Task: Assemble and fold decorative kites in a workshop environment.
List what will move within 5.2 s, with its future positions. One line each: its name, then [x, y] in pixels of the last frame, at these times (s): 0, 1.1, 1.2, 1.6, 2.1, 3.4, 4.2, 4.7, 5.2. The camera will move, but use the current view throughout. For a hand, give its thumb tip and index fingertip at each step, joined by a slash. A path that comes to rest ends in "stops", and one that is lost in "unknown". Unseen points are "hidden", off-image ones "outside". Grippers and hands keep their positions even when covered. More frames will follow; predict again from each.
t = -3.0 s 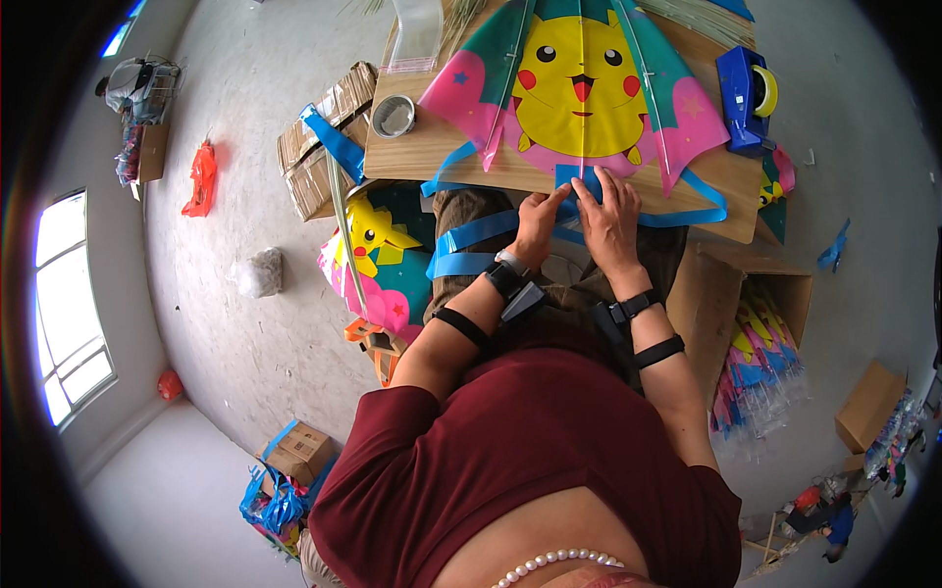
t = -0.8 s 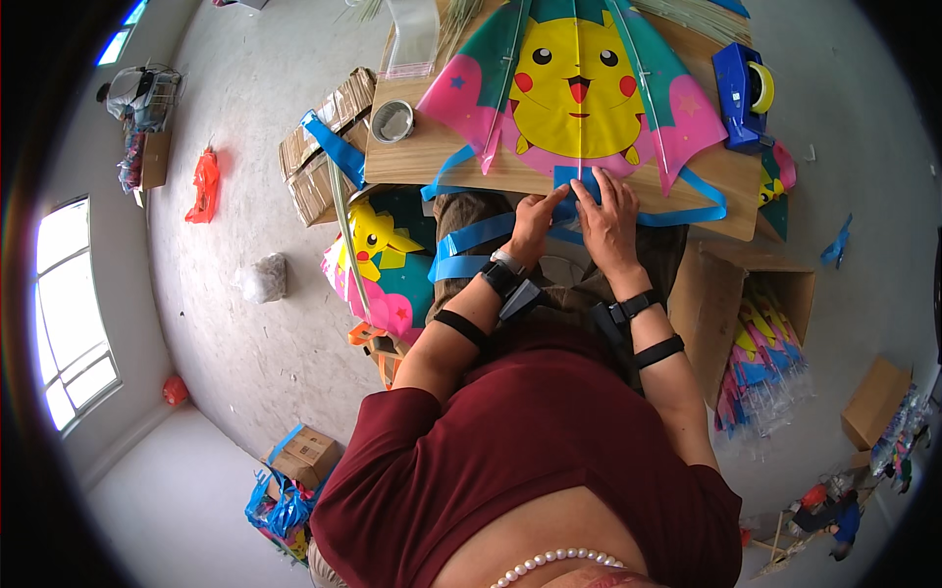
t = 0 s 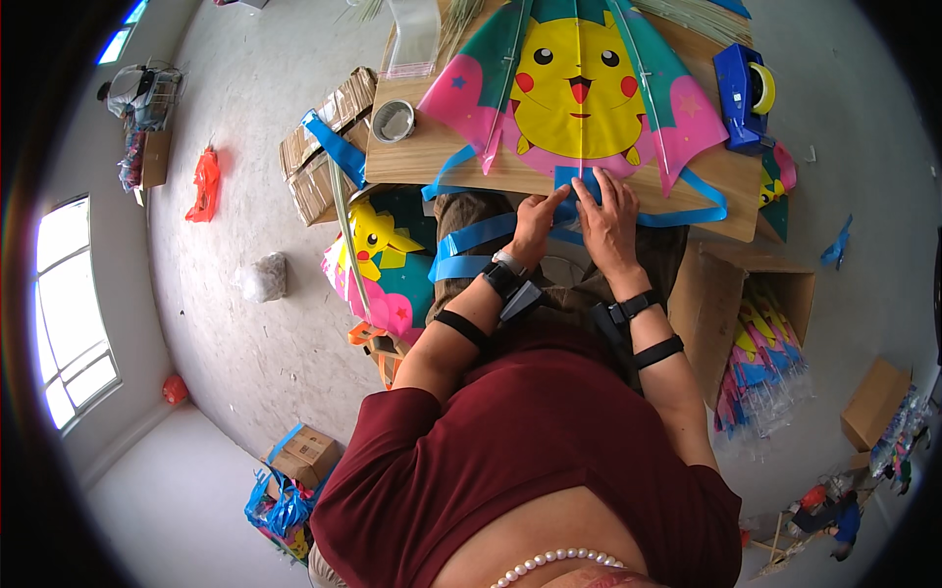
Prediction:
right hand: [581, 205]/[578, 179] [581, 205]/[576, 180] [581, 205]/[576, 180] [581, 205]/[576, 179] [582, 206]/[577, 179] [591, 200]/[583, 172] [776, 135]/[774, 137] [758, 125]/[757, 132] [766, 142]/[764, 135]

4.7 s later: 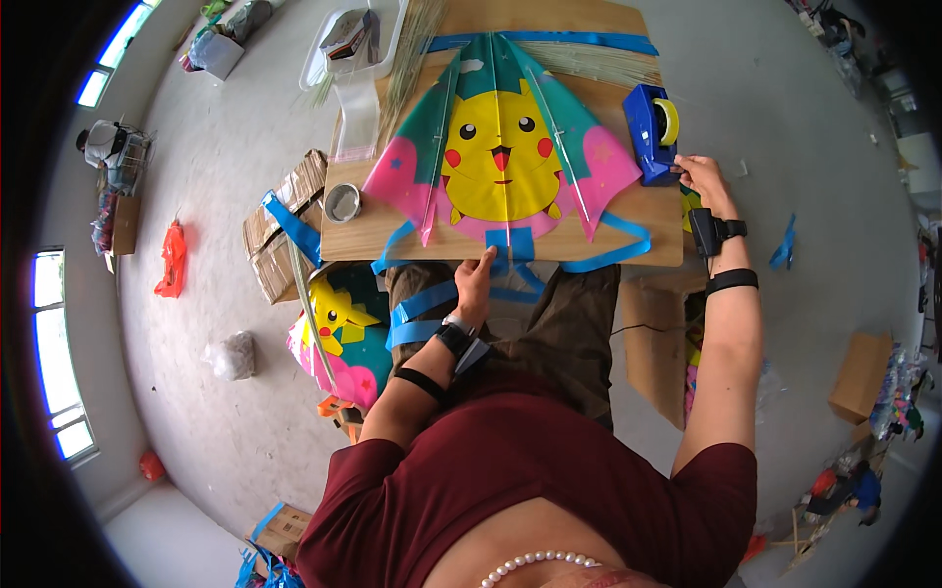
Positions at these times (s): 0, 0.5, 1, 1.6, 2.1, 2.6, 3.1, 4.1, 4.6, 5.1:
piece of clear tape: hidden [677, 166] [676, 174] [632, 183] [587, 194] [520, 218] [515, 227] stops
right hand: [673, 155]/[673, 162] [682, 168]/[680, 163] [673, 177]/[674, 181] [669, 192]/[675, 198] [613, 182]/[596, 183] [528, 213]/[520, 212] [524, 226]/[508, 228] [518, 227]/[503, 231] stops

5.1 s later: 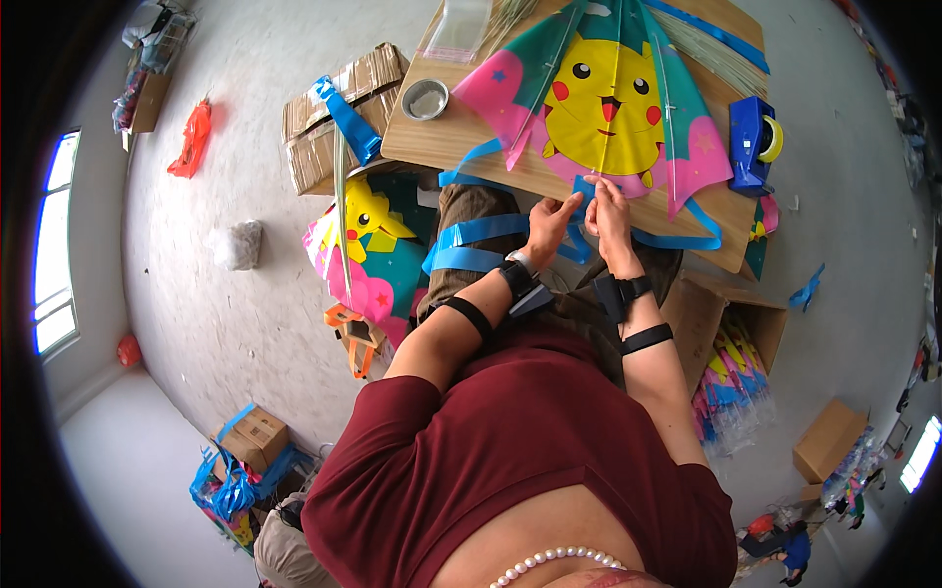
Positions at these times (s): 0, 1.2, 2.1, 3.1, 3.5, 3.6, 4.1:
right hand: [601, 181]/[584, 180] [597, 181]/[584, 178] [591, 176]/[626, 137] [593, 168]/[599, 166] [589, 178]/[622, 143] stops

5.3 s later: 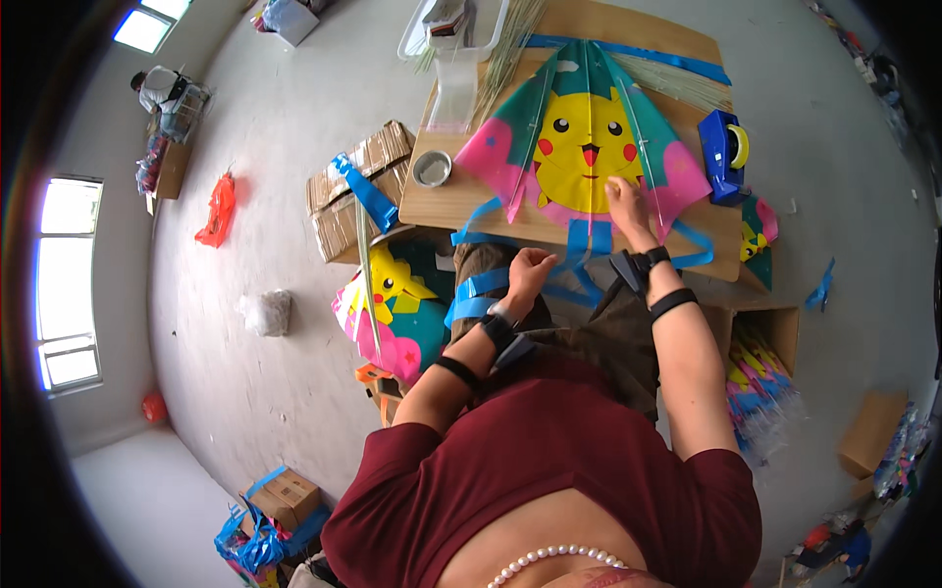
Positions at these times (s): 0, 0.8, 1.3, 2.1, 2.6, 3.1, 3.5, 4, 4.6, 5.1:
Pikachu kite: [589, 146] [589, 142] [587, 141] [585, 136] [580, 140] [616, 164] [609, 169] [634, 211] [668, 210] [687, 204]
blue ribbon tail: [589, 238] [589, 238] [589, 238] [589, 238] [589, 238] [612, 265] [632, 290] [662, 329] [660, 340] [656, 333]
left hand: [554, 254]/[550, 256] [519, 168]/[511, 154] [523, 148]/[520, 135] [588, 144]/[586, 145] [577, 147]/[566, 143] [614, 219]/[601, 208] [636, 244]/[629, 220] [536, 134]/[473, 88] [581, 161]/[552, 87] [609, 198]/[616, 175]
right hand: [606, 188]/[613, 176] [590, 196]/[596, 182] [585, 193]/[588, 184] [586, 218]/[593, 210] [617, 231]/[622, 218] [607, 184]/[623, 173] [628, 190]/[636, 192] [707, 225]/[709, 212] [758, 239]/[758, 229] [789, 236]/[781, 231]

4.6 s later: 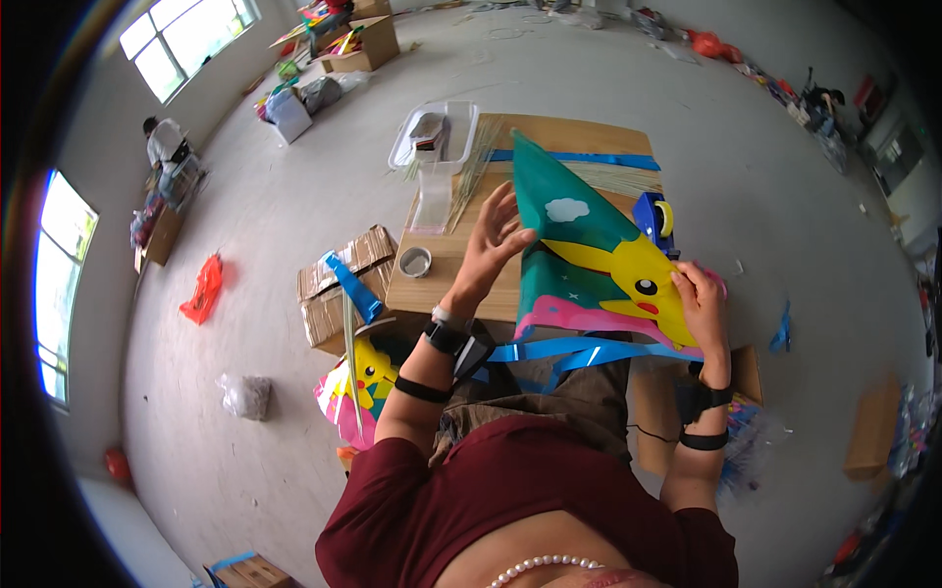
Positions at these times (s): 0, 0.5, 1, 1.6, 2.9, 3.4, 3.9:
Pikachu kite: [596, 262] [612, 256] [648, 239] [621, 245] [694, 266] [872, 286] hidden
blue ribbon tail: [603, 353] [602, 353] [609, 352] [604, 352] [639, 358] [704, 393] hidden
left hand: [529, 233]/[509, 186] [554, 264]/[559, 249] [572, 268]/[576, 240] [561, 265]/[565, 247] [595, 275]/[599, 258] [535, 284]/[538, 269] [529, 298]/[529, 288]
right hand: [676, 272]/[675, 266] [700, 261]/[695, 261] [723, 255]/[718, 254] [716, 273]/[710, 275] [770, 279]/[767, 285] [910, 295]/[913, 295] unknown

